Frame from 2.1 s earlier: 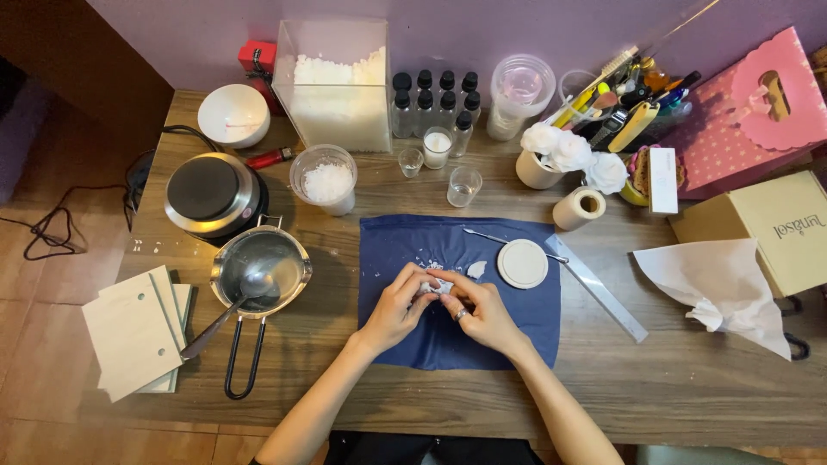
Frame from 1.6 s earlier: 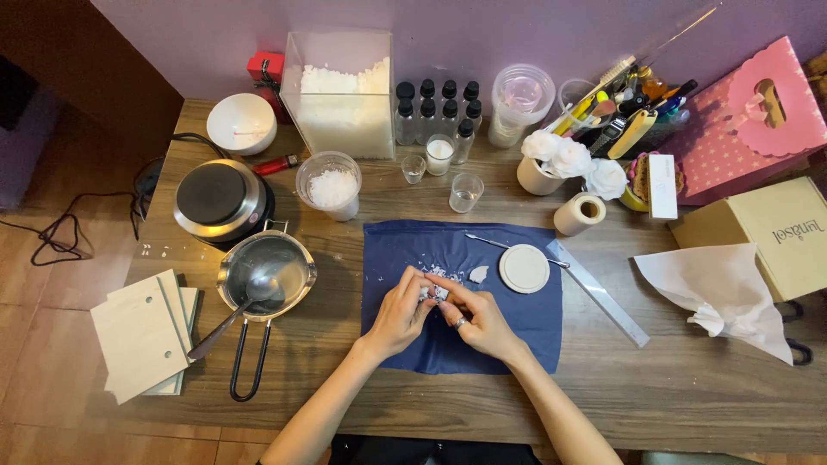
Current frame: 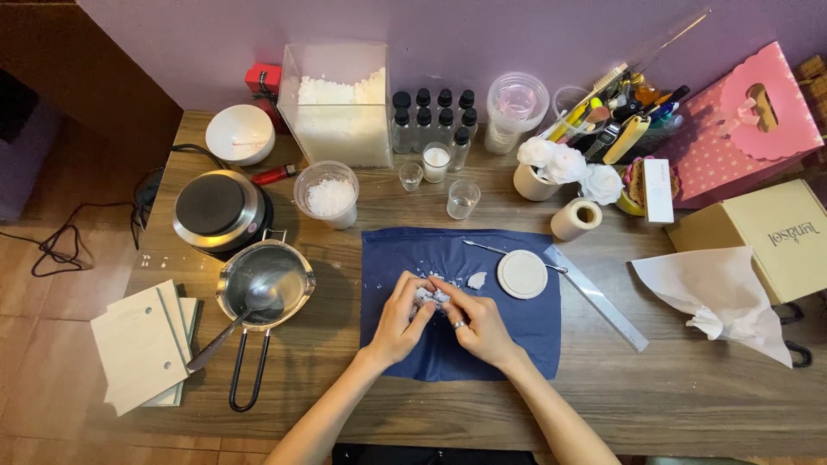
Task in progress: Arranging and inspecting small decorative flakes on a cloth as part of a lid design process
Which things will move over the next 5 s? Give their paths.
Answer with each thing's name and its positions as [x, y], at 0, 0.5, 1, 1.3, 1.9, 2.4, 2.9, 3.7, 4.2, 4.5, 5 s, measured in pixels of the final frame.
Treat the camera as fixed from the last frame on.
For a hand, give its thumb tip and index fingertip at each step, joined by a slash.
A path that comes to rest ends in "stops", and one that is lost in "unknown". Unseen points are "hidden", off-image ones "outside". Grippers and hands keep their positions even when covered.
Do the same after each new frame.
left hand: [435, 301]/[435, 292] [437, 302]/[432, 304] [432, 301]/[422, 314] [436, 301]/[431, 309] [436, 304]/[435, 303] [434, 307]/[428, 313] [435, 302]/[427, 303] [435, 302]/[433, 309] [433, 304]/[433, 302] [433, 305]/[435, 303] [436, 305]/[435, 313]

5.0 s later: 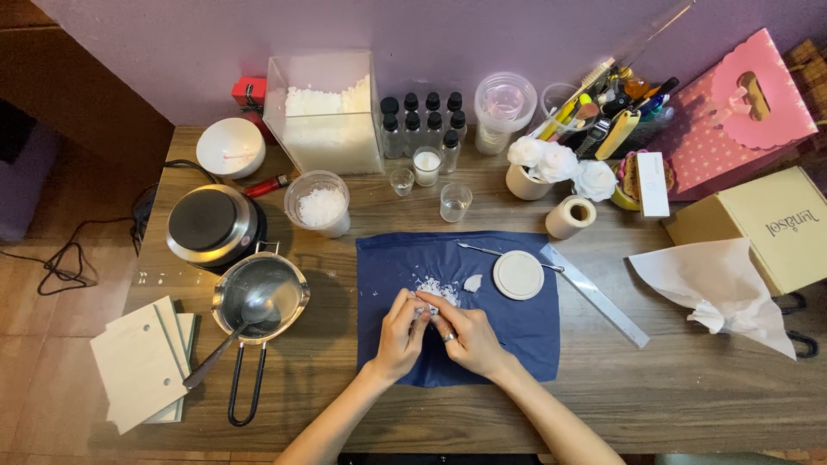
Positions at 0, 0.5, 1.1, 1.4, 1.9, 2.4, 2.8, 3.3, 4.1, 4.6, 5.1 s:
left hand: [428, 310]/[429, 317] [424, 307]/[429, 303] [427, 311]/[430, 309] [426, 310]/[432, 314] [424, 314]/[434, 299] [427, 312]/[432, 311] [428, 310]/[433, 312] [428, 310]/[433, 313] [428, 311]/[430, 316] stops

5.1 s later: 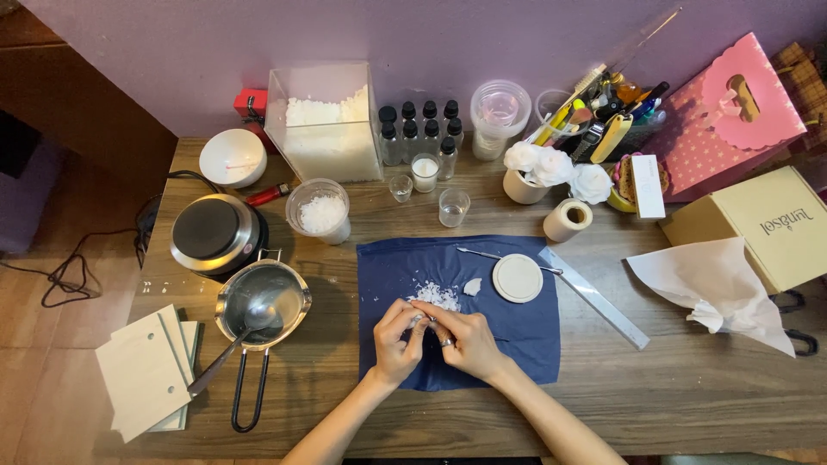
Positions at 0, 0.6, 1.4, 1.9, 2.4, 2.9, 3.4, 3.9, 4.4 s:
small white wax piece: [425, 319] [422, 318] [426, 293] [428, 303] [430, 302] [425, 305] [423, 307] [425, 307] [430, 296]
left hand: [429, 314]/[428, 325] [428, 310]/[426, 322] [408, 293]/[427, 289] [423, 301]/[432, 297] [428, 305]/[433, 301] [427, 305]/[434, 300] [426, 307]/[432, 302] [428, 306]/[433, 310] [419, 299]/[428, 292]
right hand: [433, 323]/[417, 308] [436, 321]/[419, 307] [451, 302]/[433, 281] [435, 312]/[424, 292] [438, 310]/[426, 292] [439, 311]/[425, 298] [439, 315]/[423, 303] [442, 312]/[426, 301] [442, 307]/[429, 286]

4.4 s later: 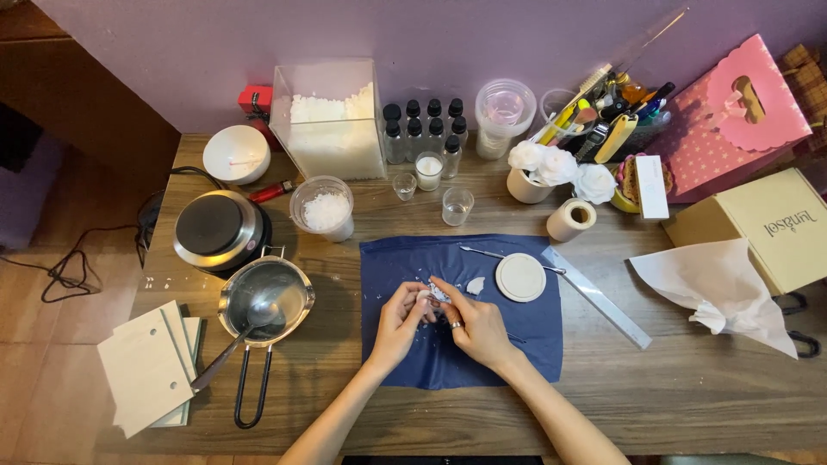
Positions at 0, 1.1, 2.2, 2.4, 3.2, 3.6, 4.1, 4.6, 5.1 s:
right hand: [446, 305]/[433, 284] [441, 311]/[426, 296] [443, 309]/[430, 292] [440, 310]/[426, 295] [437, 312]/[423, 295] [437, 311]/[423, 298] [447, 304]/[433, 287] stops

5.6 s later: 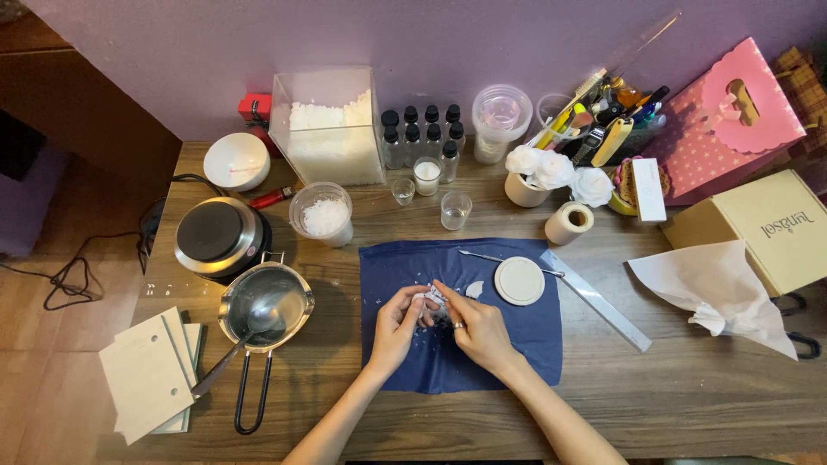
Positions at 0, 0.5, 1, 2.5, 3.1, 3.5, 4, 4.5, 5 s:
small white wax piece: [424, 296] [434, 303] [435, 308] [427, 296] [432, 306] [432, 307] [436, 300] [431, 299] [436, 307]
left hand: [420, 299]/[430, 289] [419, 301]/[434, 298] [423, 305]/[435, 304] [417, 298]/[427, 294] [423, 302]/[435, 304] stops

